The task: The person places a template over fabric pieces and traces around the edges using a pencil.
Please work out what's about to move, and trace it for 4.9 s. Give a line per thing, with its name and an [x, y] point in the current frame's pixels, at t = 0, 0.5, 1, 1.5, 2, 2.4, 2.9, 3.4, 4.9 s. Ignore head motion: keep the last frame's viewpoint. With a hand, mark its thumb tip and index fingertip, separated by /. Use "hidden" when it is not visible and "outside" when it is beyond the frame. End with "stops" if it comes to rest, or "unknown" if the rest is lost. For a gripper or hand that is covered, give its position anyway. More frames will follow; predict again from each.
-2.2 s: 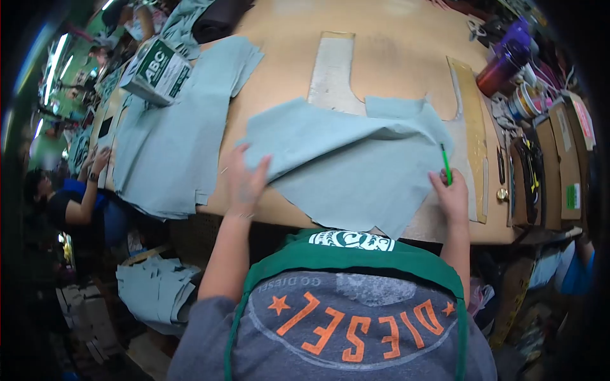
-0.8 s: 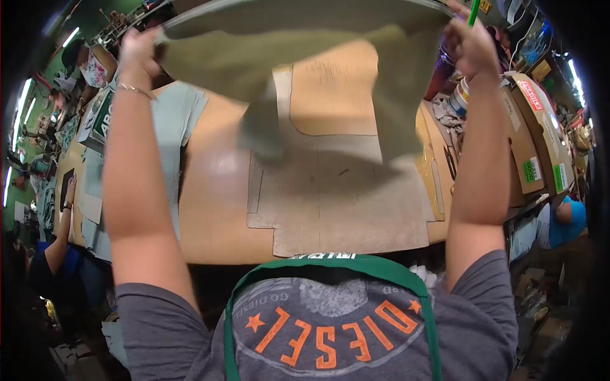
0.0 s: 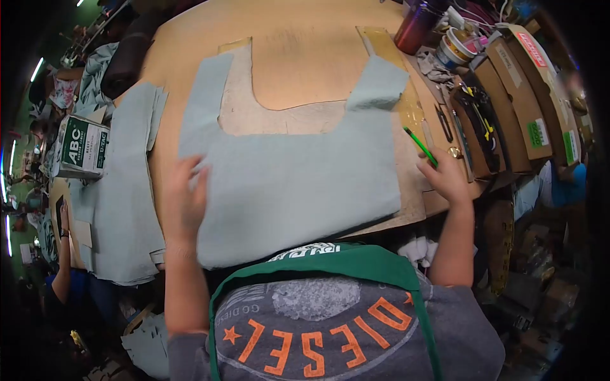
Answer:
light blue U-shaped fabric piece: [297, 189] [318, 180] [300, 176] [316, 178] [295, 180] [292, 181] stops
green pencil: [421, 147] [358, 170] [358, 170] [358, 170] [358, 170] [358, 170] [358, 170] [358, 170] [342, 171]
black thread snips: [444, 122] [444, 122] [444, 122] [444, 122] [437, 116] [359, 103] [346, 98] [354, 86] [447, 131]
left hand: [205, 169]/[200, 158] [360, 117]/[364, 98] [363, 128]/[358, 82] [360, 106]/[361, 103] [335, 94]/[333, 94] [330, 94]/[329, 95] [330, 92]/[328, 94] [329, 90]/[326, 92] [213, 300]/[213, 294]
right hand: [420, 167]/[421, 157] [390, 131]/[404, 120] [412, 91]/[419, 87] [394, 83]/[394, 71] [433, 124]/[442, 115] [367, 112]/[368, 102] [354, 105]/[361, 102] [362, 94]/[368, 89] [342, 182]/[341, 167]

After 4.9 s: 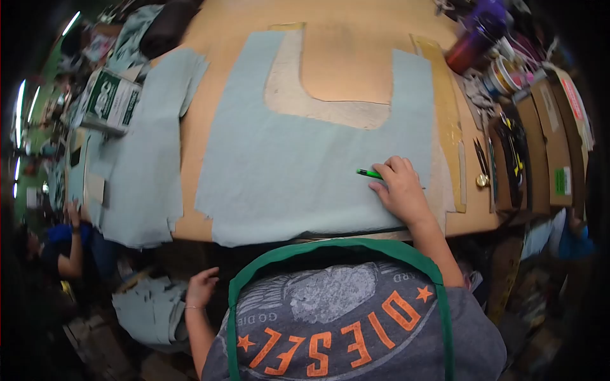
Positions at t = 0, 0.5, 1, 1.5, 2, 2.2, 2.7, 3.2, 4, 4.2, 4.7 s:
light blue U-shaped fabric piece: [315, 173] [320, 171] [318, 164] [303, 141] [299, 128] [297, 132] [296, 159] [299, 149] [311, 142] [309, 128] [319, 144]
green pencil: [376, 175] [441, 181] [420, 205] [418, 177] [432, 153] [408, 172] [467, 148] [557, 156] [530, 245] [523, 294] [525, 299]
U-shaped cardboard template: [334, 112] [334, 112] [334, 112] [334, 112] [334, 112] [334, 112] [419, 174] [452, 139] [535, 146] [532, 170] [504, 140]
left hand: [217, 277]/[219, 271] [187, 253]/[182, 232] [260, 88]/[249, 74] [237, 88]/[222, 74] [269, 147]/[250, 122] [289, 187]/[276, 154] [277, 197]/[257, 165] [281, 195]/[259, 159] [373, 83]/[365, 62] [397, 83]/[383, 60] [250, 51]/[238, 54]
right hand: [375, 186]/[378, 171] [431, 188]/[440, 179] [396, 203]/[415, 205] [390, 175]/[409, 154] [409, 155]/[424, 149] [389, 180]/[403, 180] [449, 153]/[464, 157] [546, 145]/[553, 137] [530, 221]/[539, 220] [518, 273]/[533, 274] [525, 276]/[534, 271]

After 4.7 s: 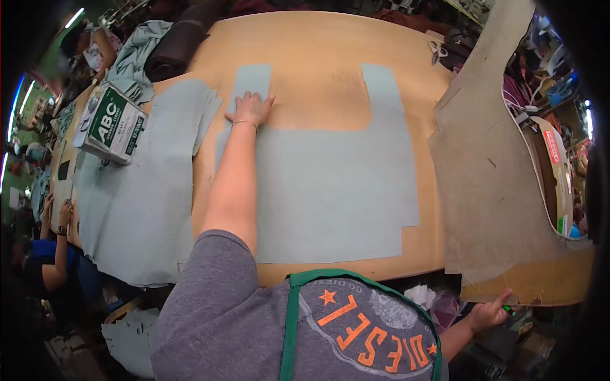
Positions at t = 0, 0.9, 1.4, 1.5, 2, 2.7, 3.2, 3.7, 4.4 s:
light blue U-shaped fabric piece: [319, 189] [321, 196] [322, 136] stops
green pencil: [508, 310] [525, 317] [532, 322] [530, 326] [496, 273] [420, 193] [421, 191] [428, 200] [417, 191]
U-shaped cardboard template: [491, 200] [498, 211] [498, 215] [500, 216] [397, 280] [327, 203] [328, 201] [325, 204] [331, 205]
left hand: [268, 96]/[253, 96] [353, 269]/[353, 232] [347, 249]/[348, 215] [346, 251]/[347, 217] [232, 161]/[272, 145] [237, 179]/[225, 162] [234, 182]/[220, 163] [241, 186]/[219, 160] [235, 195]/[224, 162]
right hand: [506, 293]/[513, 288] [523, 302]/[529, 294] [532, 311]/[538, 299] [531, 317]/[537, 304] [535, 308]/[539, 280] [408, 189]/[424, 179] [411, 188]/[420, 180] [411, 186]/[422, 181] [405, 200]/[421, 177]

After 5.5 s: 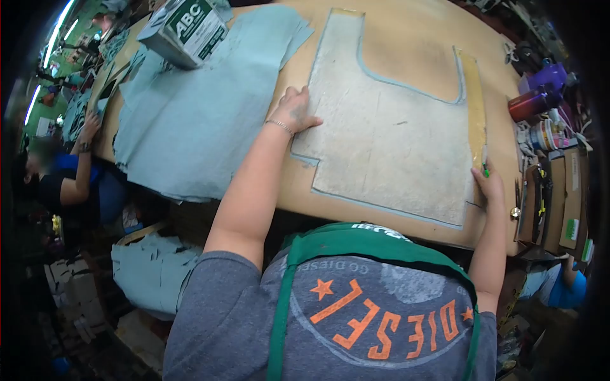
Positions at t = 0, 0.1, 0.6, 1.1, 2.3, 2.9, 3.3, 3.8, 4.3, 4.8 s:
green pencil: [486, 171] [487, 173] [485, 170] [484, 174] [487, 176] [394, 172] [331, 158] [336, 159] [324, 155] [339, 159]
left hand: [319, 122]/[304, 88] [318, 123]/[304, 88] [317, 123]/[304, 87] [313, 121]/[304, 84] [318, 122]/[304, 88] [310, 150]/[318, 102] stops
right hand: [473, 169]/[487, 158] [472, 170]/[488, 159] [472, 169]/[487, 158] [472, 179]/[487, 158] [473, 177]/[488, 158] [426, 160]/[395, 154] [318, 151]/[327, 154] [328, 149]/[334, 154] [311, 146]/[318, 151] [327, 149]/[334, 155]

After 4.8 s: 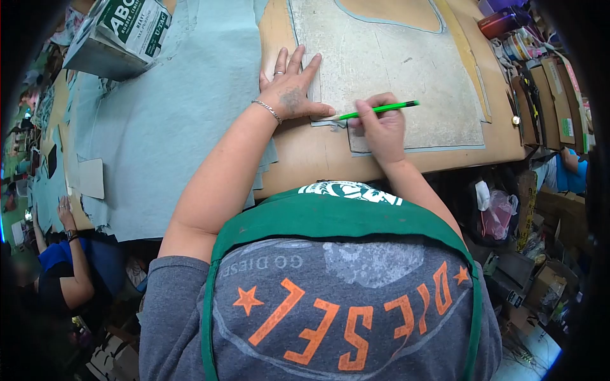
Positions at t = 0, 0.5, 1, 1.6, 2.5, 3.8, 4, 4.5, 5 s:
green pencil: [376, 110] [408, 151] [404, 149] [497, 141] [402, 150] [504, 140] [502, 142] [505, 170] [500, 146]
left hand: [328, 117]/[318, 57] [331, 112]/[326, 58] [412, 129]/[414, 90] [410, 135]/[415, 93] [367, 140]/[375, 83] [445, 128]/[448, 97] [479, 142]/[484, 110] [479, 144]/[482, 114] unknown
right hand: [358, 104]/[367, 108] [398, 140]/[403, 145] [390, 143]/[395, 148] [490, 136]/[491, 138] [380, 149]/[388, 149] [498, 131]/[497, 131] [494, 132]/[494, 130] [498, 158]/[503, 157] [493, 137]/[498, 135]

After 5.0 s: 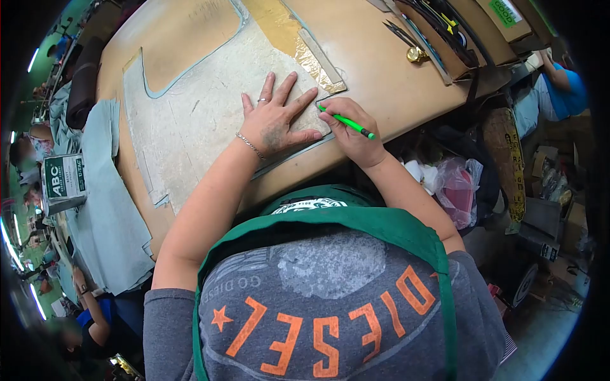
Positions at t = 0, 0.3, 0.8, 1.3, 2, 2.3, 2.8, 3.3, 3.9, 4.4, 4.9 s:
green pencil: [347, 122] [393, 146] [356, 80] [351, 74] [390, 69] [328, 44] [125, 172] [128, 163] [111, 74] [110, 78] [125, 168]
right hand: [324, 118]/[330, 110] [359, 146]/[363, 140] [330, 84]/[335, 85] [329, 83]/[334, 82] [385, 62]/[381, 66] [318, 45]/[319, 47] [131, 188]/[134, 180] [132, 179]/[136, 170] [112, 83]/[114, 80] [109, 87]/[114, 83] [130, 185]/[134, 178]

